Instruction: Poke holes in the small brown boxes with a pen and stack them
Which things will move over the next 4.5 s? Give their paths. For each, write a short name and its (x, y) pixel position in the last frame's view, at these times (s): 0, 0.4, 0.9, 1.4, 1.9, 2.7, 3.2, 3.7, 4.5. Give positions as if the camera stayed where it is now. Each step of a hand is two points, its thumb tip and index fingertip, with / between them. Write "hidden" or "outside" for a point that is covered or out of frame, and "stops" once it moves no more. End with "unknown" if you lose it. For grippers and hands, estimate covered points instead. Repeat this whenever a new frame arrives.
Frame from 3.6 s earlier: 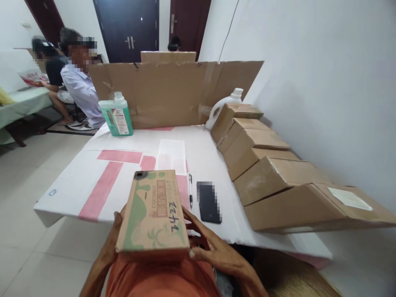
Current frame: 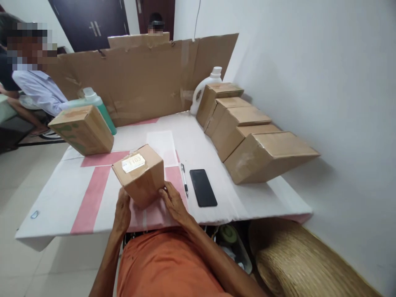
small brown box with white label: (140, 175) (138, 185) (151, 181) (152, 213) (160, 219) (152, 224) stops
pen: (184, 179) (184, 179) (184, 179) (184, 179) (184, 179) (184, 179) (184, 173) (182, 183) (184, 154)
left hand: (126, 191)/(129, 182) (133, 200)/(120, 186) (131, 198)/(128, 194) (133, 192)/(136, 191) (136, 184)/(135, 176) (140, 182)/(136, 174) (153, 193)/(142, 173) (153, 193)/(142, 173) (151, 192)/(139, 172)
right hand: (162, 188)/(157, 183) (163, 185)/(157, 181) (185, 191)/(173, 170) (161, 192)/(163, 183) (159, 179)/(158, 170) (155, 181)/(159, 169) (183, 183)/(184, 184) (155, 184)/(158, 185) (173, 165)/(176, 166)

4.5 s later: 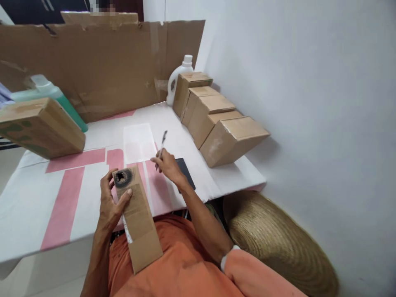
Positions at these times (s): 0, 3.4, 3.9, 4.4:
small brown box with white label: (137, 219) hidden hidden (137, 227)
pen: (161, 146) (155, 165) stops
black smartphone: (185, 172) (132, 190) (131, 192) (143, 181)
right hand: (151, 158)/(154, 159) (137, 176)/(126, 181) (138, 176)/(125, 181) (151, 164)/(136, 176)

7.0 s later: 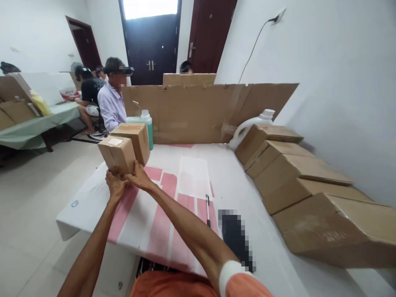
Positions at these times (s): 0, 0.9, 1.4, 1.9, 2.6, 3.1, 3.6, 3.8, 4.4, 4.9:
small brown box with white label: (118, 155) (128, 150) stops
small plain brown taped box: (331, 231) (331, 231) (360, 232) (269, 208) (166, 202) (168, 211) (176, 207) (182, 210) (167, 200) (179, 245)
left hand: (129, 174)/(111, 167) (169, 184)/(143, 170) (322, 244)/(278, 203) unknown
right hand: (126, 177)/(128, 164) (392, 277)/(382, 262) unknown

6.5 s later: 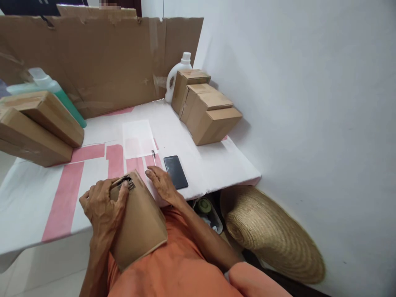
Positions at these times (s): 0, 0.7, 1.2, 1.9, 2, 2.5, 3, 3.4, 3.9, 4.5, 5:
pen: (154, 158) (165, 157) (154, 166) (159, 156) (157, 154) (155, 169) stops
black smartphone: (176, 172) (176, 172) (176, 172) (176, 172) (176, 172) (173, 172) (176, 175) (160, 170) (139, 185) (161, 174) (174, 169)
left hand: (126, 182)/(121, 182) (141, 186)/(125, 180) (141, 184)/(126, 180) (142, 184)/(125, 179) (142, 184)/(125, 179) (141, 183)/(124, 178) (140, 183)/(125, 178) (136, 182)/(124, 178) (127, 190)/(124, 184) (121, 186)/(108, 174) (113, 194)/(100, 182)
right hand: (145, 171)/(145, 169) (151, 160)/(152, 162) (136, 173)/(136, 178) (153, 164)/(157, 171) (155, 170)/(159, 174) (169, 173)/(179, 166) (171, 175)/(171, 174) (159, 166)/(147, 175) (150, 168)/(128, 192) (170, 161)/(149, 178) (180, 162)/(165, 170)

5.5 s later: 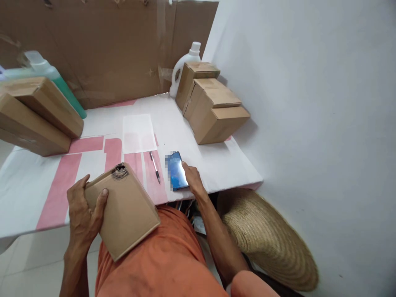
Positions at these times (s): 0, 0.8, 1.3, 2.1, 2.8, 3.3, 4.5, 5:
small plain brown taped box: (123, 211) (121, 209) (122, 210) (107, 186) (81, 197) (45, 178) hidden hidden
left hand: (106, 191)/(88, 175) (92, 215)/(105, 211) (64, 211)/(95, 195) (111, 213)/(74, 196) (47, 224)/(66, 210) (4, 206)/(32, 186) (134, 168)/(115, 149) (206, 126)/(193, 122)
right hand: (182, 161)/(183, 175) (145, 195)/(134, 184) (122, 183)/(125, 188) (129, 200)/(128, 171) (107, 193)/(107, 168) (68, 187)/(75, 163) (213, 144)/(213, 138) unknown

